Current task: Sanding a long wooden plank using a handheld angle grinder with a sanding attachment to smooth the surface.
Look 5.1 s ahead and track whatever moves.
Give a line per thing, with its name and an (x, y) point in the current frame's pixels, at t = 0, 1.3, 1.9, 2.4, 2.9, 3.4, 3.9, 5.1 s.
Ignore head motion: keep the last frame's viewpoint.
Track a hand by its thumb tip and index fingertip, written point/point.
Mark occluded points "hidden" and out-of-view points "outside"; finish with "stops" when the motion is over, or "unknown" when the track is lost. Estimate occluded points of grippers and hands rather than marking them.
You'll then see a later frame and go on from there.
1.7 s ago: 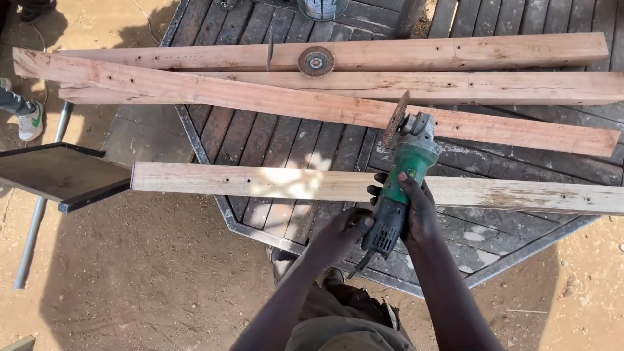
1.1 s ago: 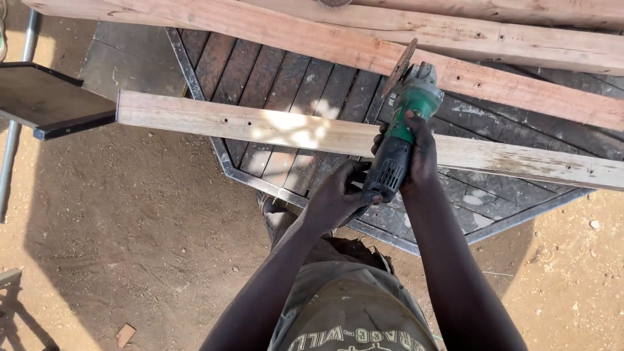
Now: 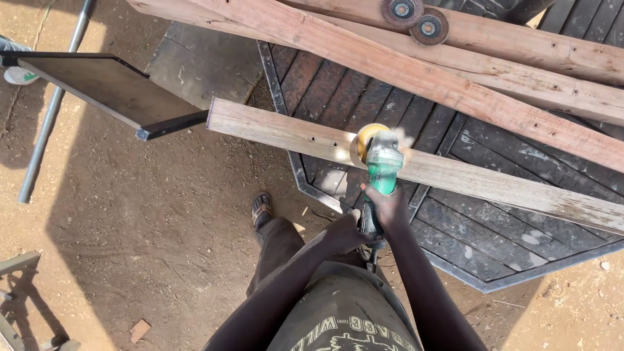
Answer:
green angle grinder with sanding disc: (380, 178) (229, 149) (234, 148) (273, 161) (293, 170) (272, 171) (256, 172) (262, 175)
long pale wooden plank: (424, 168) (424, 168) (424, 168) (433, 175) (452, 197) (452, 198) (447, 195) (441, 193)
left hand: (379, 239)/(363, 224) (232, 199)/(232, 191) (230, 193)/(234, 184) (208, 98)/(220, 113) (219, 121)/(247, 142) (217, 132)/(250, 149) stops
right hand: (357, 187)/(373, 185) (196, 155)/(235, 153) (202, 151)/(242, 154) (248, 162)/(278, 169) (271, 171)/(302, 177) (251, 177)/(281, 176) (239, 179)/(268, 175) (245, 182)/(273, 181)

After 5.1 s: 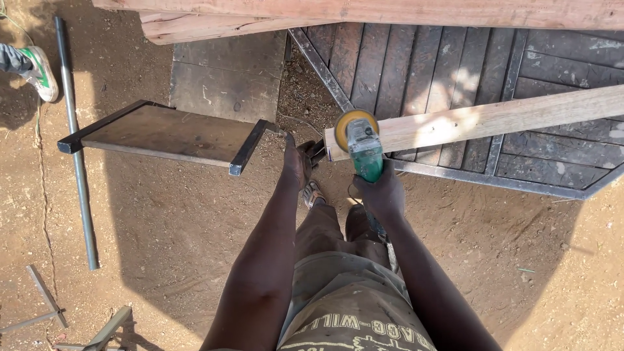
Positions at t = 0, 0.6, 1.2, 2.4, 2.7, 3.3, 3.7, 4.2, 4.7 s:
green angle grinder with sanding disc: (368, 165) (401, 178) (445, 178) (362, 177) (366, 178) (361, 175) (432, 164) (398, 169) (469, 162)
long pale wooden plank: (507, 117) (514, 117) (525, 116) (502, 116) (499, 116) (510, 116) (507, 118) (515, 117) (529, 117)
left hand: (284, 133)/(312, 142) (281, 134)/(308, 145) (280, 136)/(308, 144) (277, 131)/(315, 139) (277, 131)/(313, 138) (279, 143)/(308, 147) (282, 142)/(309, 147) (280, 145)/(306, 150) (332, 133)/(322, 135)
right hand: (355, 177)/(378, 167) (385, 191)/(407, 184) (423, 183)/(449, 184) (354, 193)/(375, 179) (355, 193)/(378, 178) (350, 191)/(371, 174) (412, 169)/(436, 166) (384, 183)/(407, 175) (447, 167)/(467, 159)

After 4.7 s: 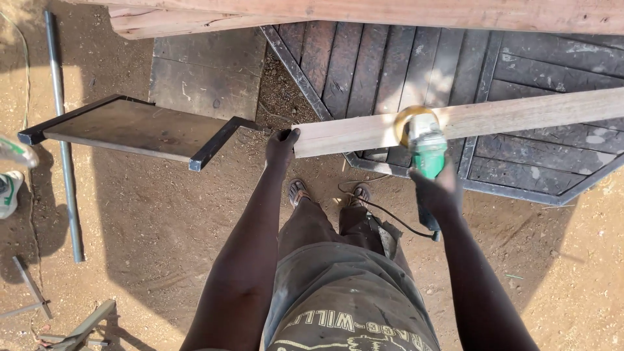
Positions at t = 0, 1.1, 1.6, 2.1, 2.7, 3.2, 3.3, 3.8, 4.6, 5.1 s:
green angle grinder with sanding disc: (428, 162) (458, 141) (518, 145) (456, 152) (482, 160) (399, 176) (428, 172) (434, 158) (501, 155) (341, 143)
long pale wooden plank: (487, 117) (512, 112) (502, 112) (513, 111) (537, 114) (509, 114) (508, 111) (511, 111) (490, 117) (490, 117)
left hand: (302, 131)/(294, 132) (340, 136)/(321, 124) (338, 128)/(321, 118) (336, 128)/(320, 117) (320, 125)/(302, 111) (284, 99)/(284, 111) (285, 100)/(284, 111) (281, 105)/(283, 119) (277, 114)/(281, 121) (244, 121)/(268, 137)
right hand: (406, 167)/(428, 159) (445, 153)/(466, 143) (495, 151)/(522, 151) (443, 168)/(463, 158) (461, 167)/(487, 162) (389, 193)/(408, 182) (412, 183)/(436, 172) (415, 163)/(439, 158) (478, 153)/(506, 160) (333, 161)/(354, 147)

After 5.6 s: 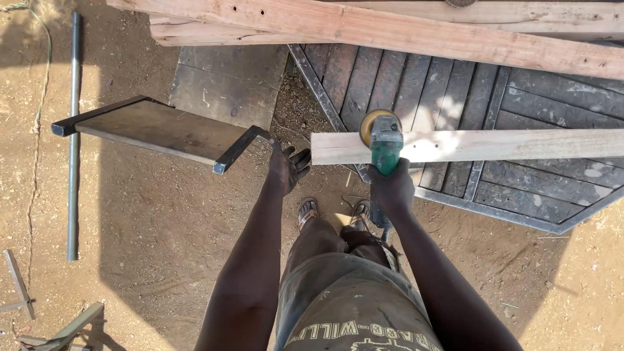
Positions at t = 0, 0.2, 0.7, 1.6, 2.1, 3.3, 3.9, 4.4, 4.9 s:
green angle grinder with sanding disc: (384, 159) (360, 165) (371, 178) (354, 178) (478, 179) (504, 156) (601, 163) (570, 174) (623, 183)
long pale wooden plank: (492, 144) (492, 144) (492, 144) (492, 144) (549, 144) outside (563, 146) outside (604, 144)
left hand: (269, 139)/(291, 150) (270, 141)/(293, 150) (269, 135)/(295, 149) (268, 145)/(293, 148) (402, 148)/(393, 145) (408, 149)/(373, 146) (379, 156)/(365, 148) (456, 151)/(441, 152) (442, 160)/(435, 144)
right hand: (367, 167)/(392, 164) (349, 178)/(371, 168) (360, 190)/(381, 181) (344, 192)/(368, 179) (464, 184)/(485, 180) (500, 174)/(515, 161) (584, 164)/(605, 167) (560, 186)/(579, 180) (606, 185)/outside

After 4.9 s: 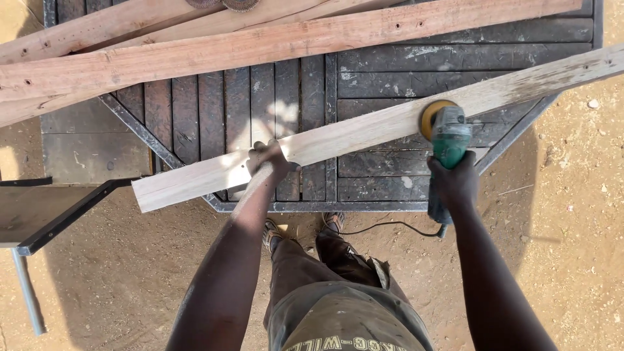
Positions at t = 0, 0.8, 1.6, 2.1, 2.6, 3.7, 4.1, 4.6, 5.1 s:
green angle grinder with sanding disc: (448, 152) (479, 142) (396, 175) (385, 170) (418, 143) (444, 132) (509, 133) (426, 156) (494, 143)
long pale wooden plank: (375, 128) (371, 127) (362, 130) (346, 137) (359, 126) (365, 120) (375, 122) stops
left hand: (289, 168)/(274, 154) (264, 144)/(266, 150) (276, 164)/(244, 152) (269, 162)/(242, 149) (265, 161)/(240, 150) (268, 159)/(242, 149) (276, 162)/(241, 150) (274, 162)/(244, 152) (269, 160)/(245, 153)
right hand: (428, 159)/(458, 158) (461, 148)/(489, 152) (382, 193)/(407, 181) (370, 186)/(396, 176) (403, 159)/(429, 149) (433, 146)/(459, 137) (492, 138)/(516, 141) (416, 176)/(441, 163) (475, 149)/(505, 150)

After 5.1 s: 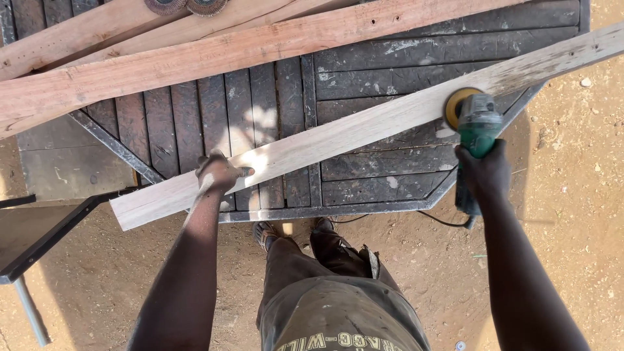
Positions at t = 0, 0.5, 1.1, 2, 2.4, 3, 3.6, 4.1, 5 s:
green angle grinder with sanding disc: (476, 141) (335, 166) (440, 141) (147, 224) (132, 229) (265, 218) (200, 236) (332, 188) (443, 151)
long pale wooden plank: (353, 132) (356, 132) (340, 141) (242, 187) (242, 187) (242, 187) (253, 185) (274, 171) (387, 130)
left hand: (248, 170)/(223, 164) (242, 173)/(224, 168) (232, 173)/(224, 172) (70, 250)/(115, 235) (61, 262)/(106, 245) (87, 229)/(119, 228) (100, 216)/(131, 214) (140, 215)/(137, 212) (274, 154)/(236, 147)
right hand: (457, 149)/(488, 148) (339, 188)/(356, 165) (420, 148)/(451, 145) (143, 247)/(168, 220) (126, 252)/(152, 227) (247, 232)/(278, 216) (196, 258)/(217, 235) (314, 196)/(344, 191) (432, 169)/(456, 154)

